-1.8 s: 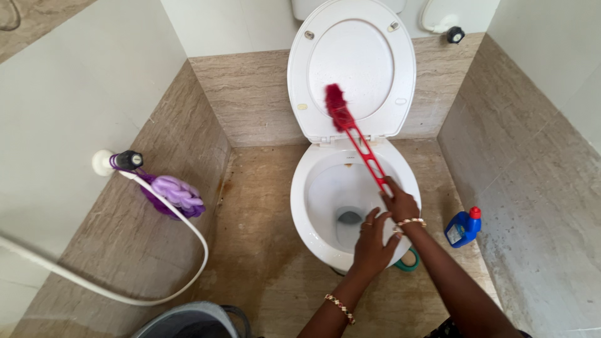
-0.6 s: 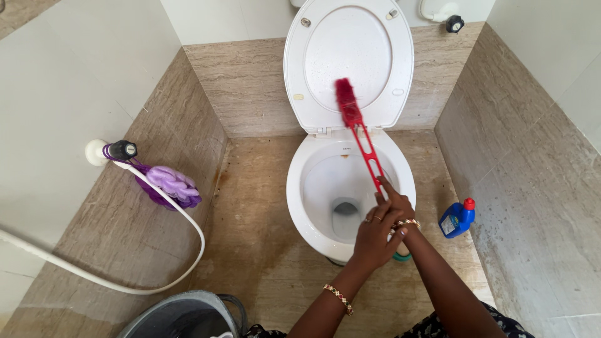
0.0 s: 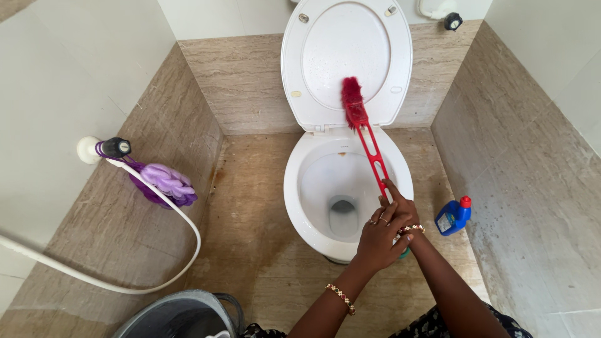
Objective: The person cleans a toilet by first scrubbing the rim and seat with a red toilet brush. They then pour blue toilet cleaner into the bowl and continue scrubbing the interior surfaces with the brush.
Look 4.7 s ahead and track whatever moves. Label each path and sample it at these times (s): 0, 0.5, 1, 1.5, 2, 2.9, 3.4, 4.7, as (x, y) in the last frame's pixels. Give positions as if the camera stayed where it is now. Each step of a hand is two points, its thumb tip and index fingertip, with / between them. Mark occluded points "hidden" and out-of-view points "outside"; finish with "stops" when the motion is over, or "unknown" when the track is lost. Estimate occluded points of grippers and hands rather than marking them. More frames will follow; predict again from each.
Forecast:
red toilet brush: (368, 144) (338, 186) (336, 188) (333, 182) (335, 177) (324, 176) (316, 187) (321, 176)
left hand: (411, 237)/(408, 216) (407, 244)/(403, 229) (412, 247)/(409, 233) (416, 241)/(409, 227) (407, 228)/(401, 222) (388, 211)/(374, 212) (383, 213)/(371, 219) (380, 201)/(372, 207)
right hand: (381, 199)/(384, 179) (371, 235)/(367, 215) (376, 220)/(368, 213) (376, 227)/(371, 215) (368, 225)/(366, 209) (361, 227)/(361, 212) (359, 234)/(358, 217) (361, 224)/(364, 216)

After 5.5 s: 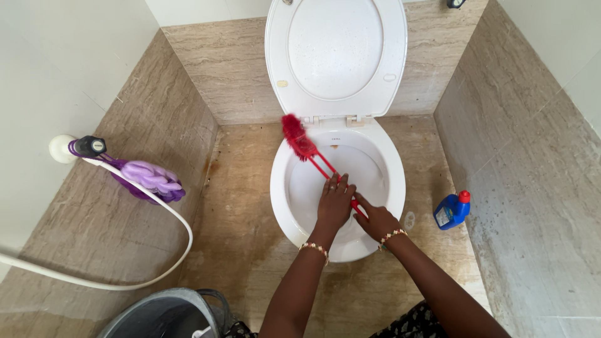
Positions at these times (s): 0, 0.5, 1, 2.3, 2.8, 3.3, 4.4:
red toilet brush: (323, 166) (325, 165) (312, 170) (308, 184) (302, 191) (323, 232) (344, 252)
left hand: (349, 201)/(351, 187) (350, 196)/(352, 184) (340, 199)/(341, 189) (342, 211)/(340, 201) (339, 217)/(337, 206) (367, 264)/(363, 255) (392, 286)/(388, 268)
right hand: (354, 216)/(355, 192) (361, 218)/(365, 193) (352, 220)/(353, 199) (352, 224)/(351, 211) (350, 229)/(350, 215) (383, 284)/(381, 260) (416, 301)/(409, 276)

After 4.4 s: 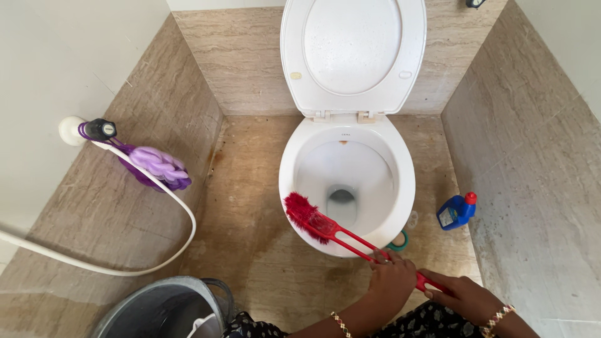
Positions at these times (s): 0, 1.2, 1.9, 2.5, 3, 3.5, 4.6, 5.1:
red toilet brush: (353, 242) (428, 221) (421, 179) (360, 166) (365, 159) (366, 138) (359, 134) (353, 132)
left hand: (399, 277)/(397, 259) (492, 283)/(473, 251) (454, 237)/(457, 213) (389, 211)/(389, 187) (388, 208)/(391, 183) (384, 202)/(393, 176) (379, 187)/(378, 178) (370, 189)/(369, 180)
right hand: (425, 292)/(417, 268) (498, 290)/(498, 269) (460, 243)/(467, 227) (394, 215)/(402, 200) (392, 212)/(401, 198) (386, 204)/(396, 190) (382, 199)/(384, 180) (373, 202)/(375, 184)

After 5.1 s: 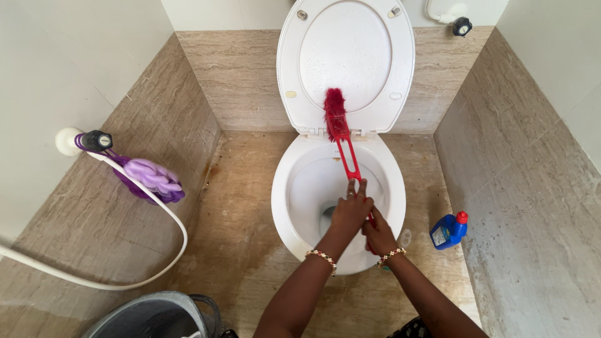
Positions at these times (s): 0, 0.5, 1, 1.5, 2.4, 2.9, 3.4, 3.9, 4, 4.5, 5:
red toilet brush: (347, 154) (342, 155) (344, 155) (311, 109) (310, 131) (310, 106) (306, 91) (305, 97) (310, 84) (310, 83) (344, 75)
left hand: (363, 210)/(362, 201) (357, 204)/(356, 198) (361, 200)/(357, 200) (314, 153)/(318, 162) (310, 174)/(315, 182) (310, 150)/(315, 159) (303, 140)/(308, 150) (302, 144)/(300, 152) (304, 130)/(302, 138) (305, 131)/(302, 138) (328, 124)/(324, 128)
right hand: (366, 223)/(367, 205) (360, 224)/(367, 205) (359, 218)/(363, 212) (351, 228)/(355, 214) (348, 203)/(347, 191) (355, 189)/(345, 173) (354, 193)/(334, 183) (366, 190)/(340, 188) (367, 191)/(341, 190) (366, 192)/(342, 193) (366, 194)/(344, 195)

